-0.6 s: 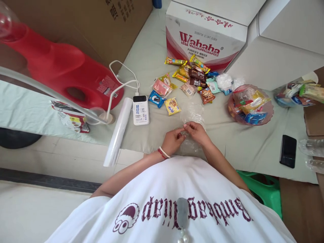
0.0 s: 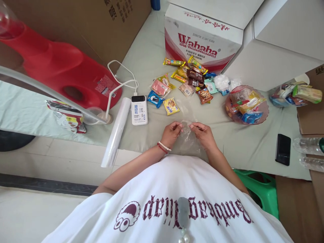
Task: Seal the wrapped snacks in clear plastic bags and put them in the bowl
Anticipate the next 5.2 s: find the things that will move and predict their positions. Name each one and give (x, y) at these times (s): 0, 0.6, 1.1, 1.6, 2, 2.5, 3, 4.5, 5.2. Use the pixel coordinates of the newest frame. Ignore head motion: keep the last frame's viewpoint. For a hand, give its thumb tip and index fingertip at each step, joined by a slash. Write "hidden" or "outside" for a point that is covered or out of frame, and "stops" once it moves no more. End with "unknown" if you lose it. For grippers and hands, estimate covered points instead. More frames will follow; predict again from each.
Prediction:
clear plastic bag: (187, 132) (188, 125) (190, 131) (189, 126) (187, 126) (185, 125) (184, 120) (190, 131) (188, 140)
dark brown snack packet: (196, 80) (196, 80) (196, 80) (196, 80) (196, 80) (196, 80) (196, 80) (195, 80) (201, 134)
left hand: (185, 124)/(182, 128) (164, 120)/(161, 121) (181, 127)/(181, 123) (180, 134)/(184, 125) (169, 148)/(172, 142) (173, 137)/(179, 127) (176, 146)/(173, 125) (172, 149)/(174, 126) (172, 141)/(172, 125)
right hand: (190, 126)/(189, 127) (211, 131)/(212, 133) (203, 132)/(203, 124) (197, 123)/(192, 125) (202, 112)/(201, 119) (190, 138)/(184, 128) (180, 136)/(172, 130) (189, 96)/(193, 85) (201, 142)/(199, 132)

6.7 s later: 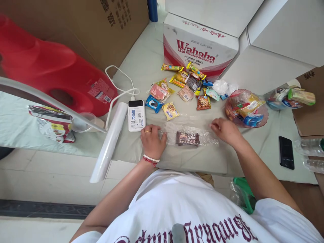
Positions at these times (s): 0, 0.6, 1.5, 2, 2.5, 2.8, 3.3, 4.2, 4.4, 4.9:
clear plastic bag: (191, 136) (184, 138) (191, 137) (192, 140) (241, 113) (263, 100) hidden hidden hidden hidden
clear plastic bag: hidden hidden hidden hidden hidden hidden (219, 86) (186, 131) (184, 132) (187, 133)
folded clear plastic bags: (220, 86) (220, 86) (220, 86) (220, 86) (220, 86) (220, 86) (219, 86) (210, 128) (217, 119) (209, 111)
left hand: (164, 132)/(161, 130) (163, 132)/(163, 130) (187, 137)/(190, 129) (194, 145)/(191, 136) (165, 147)/(162, 143) (163, 150)/(160, 146) (161, 153)/(162, 151) (184, 132)/(184, 134) (181, 131)/(177, 134) (178, 133)/(174, 137)
right hand: (206, 126)/(208, 127) (195, 145)/(182, 143) (196, 136)/(191, 135) (194, 143)/(192, 135) unknown

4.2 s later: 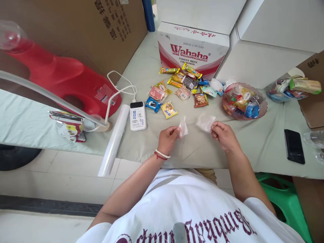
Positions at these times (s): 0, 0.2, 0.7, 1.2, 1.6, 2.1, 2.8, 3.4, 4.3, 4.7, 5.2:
clear plastic bag: (183, 128) (181, 128) (184, 129) (178, 141) (188, 133) (193, 137) (191, 136) (187, 138) (190, 133) (188, 133) (189, 140)
folded clear plastic bags: (206, 122) (213, 113) (205, 107) stops
left hand: (181, 128)/(182, 131) (177, 127)/(174, 131) (175, 129)/(172, 133) (173, 124)/(171, 130) (191, 138)/(184, 137) (193, 139)/(189, 139) (193, 138)/(189, 140) (176, 129)/(172, 133) (178, 140)/(174, 147) (183, 137)/(180, 143) (177, 129)/(178, 132)
right hand: (210, 126)/(211, 128) (213, 118)/(215, 117) (190, 133)/(191, 135) (191, 135)/(193, 135) (185, 132)/(188, 135) (192, 131)/(196, 136) (193, 137)/(196, 136) (200, 131)/(203, 135) (211, 126)/(214, 129) (203, 125)/(205, 129) (204, 125)/(207, 130)

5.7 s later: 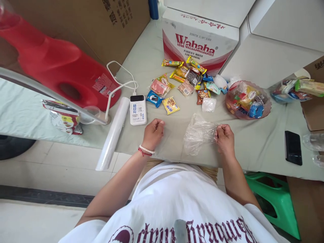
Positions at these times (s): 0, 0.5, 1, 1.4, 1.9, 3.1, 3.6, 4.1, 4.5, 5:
clear plastic bag: (198, 134) (196, 136) (191, 136) (194, 137) (191, 135) (195, 137) stops
yellow snack packet: (171, 105) (171, 105) (171, 105) (171, 105) (171, 105) (197, 90) (181, 72) (195, 67) (207, 63) (218, 64)
left hand: (166, 122)/(167, 127) (183, 124)/(182, 128) (166, 114)/(162, 121) (178, 131)/(172, 130) (170, 134)/(172, 129) (175, 141)/(177, 132) stops
right hand: (216, 124)/(219, 129) (215, 125)/(216, 129) (218, 127)/(220, 131) (216, 122)/(219, 125) (206, 140)/(204, 133) (192, 99)/(196, 94) (178, 78)/(183, 70) unknown

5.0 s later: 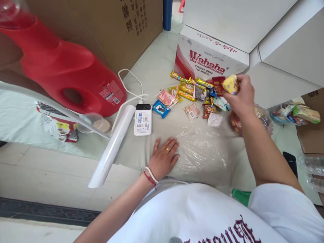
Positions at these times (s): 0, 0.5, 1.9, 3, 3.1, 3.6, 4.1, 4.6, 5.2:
clear plastic bag: (201, 152) (200, 155) (191, 151) (196, 144) (195, 142) (199, 146) (204, 148) (195, 149) (190, 148)
yellow snack packet: (230, 84) (207, 155) (197, 154) (204, 149) (202, 149) (208, 152) (208, 152) (201, 149) (201, 150)
red snack packet: (218, 85) (194, 151) hidden hidden hidden hidden hidden hidden hidden
left hand: (178, 154)/(181, 144) (177, 156)/(180, 143) (175, 154)/(179, 150) (169, 137)/(170, 137) (165, 144)/(165, 139) (204, 152)/(207, 148) (201, 154)/(206, 150) (192, 144)/(189, 120) (184, 136)/(183, 129)
right hand: (220, 93)/(228, 81) (200, 162)/(199, 148) (199, 157)/(196, 147) (209, 147)/(209, 149) (208, 146)/(209, 148) (215, 145)/(215, 148) (208, 138)/(208, 138) (203, 158)/(195, 159) (204, 158)/(197, 159)

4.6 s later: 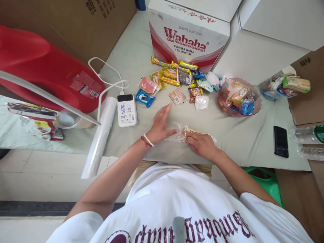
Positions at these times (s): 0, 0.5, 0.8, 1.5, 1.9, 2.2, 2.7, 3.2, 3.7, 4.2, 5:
clear plastic bag: (183, 134) (179, 134) (180, 136) (200, 133) (199, 134) (202, 135) (210, 130) (236, 103) (233, 99) (235, 101) (235, 101)
yellow snack packet: (188, 133) (188, 133) (187, 135) (198, 130) (196, 132) (197, 131) (209, 127) (235, 101) hidden hidden hidden
red snack packet: hidden hidden hidden (202, 134) (200, 136) (205, 139) (209, 133) (236, 105) (234, 104) (235, 102) (235, 102)
left hand: (180, 129)/(174, 105) (169, 121)/(169, 116) (172, 135)/(171, 134) (197, 133)/(200, 134) (192, 137)/(196, 127) (196, 138)/(201, 133) (200, 156)/(213, 139) (175, 145)/(179, 138) (174, 143)/(179, 140) (174, 144)/(179, 142) (181, 127)/(182, 127)
right hand: (192, 142)/(185, 143) (193, 142)/(187, 143) (194, 145)/(187, 144) (203, 139)/(197, 136) (205, 141)/(206, 141) (208, 135)/(205, 135) (214, 133)/(212, 128) (240, 99)/(236, 96) (234, 95)/(233, 85) (229, 78)/(229, 77) (193, 118)/(194, 118)

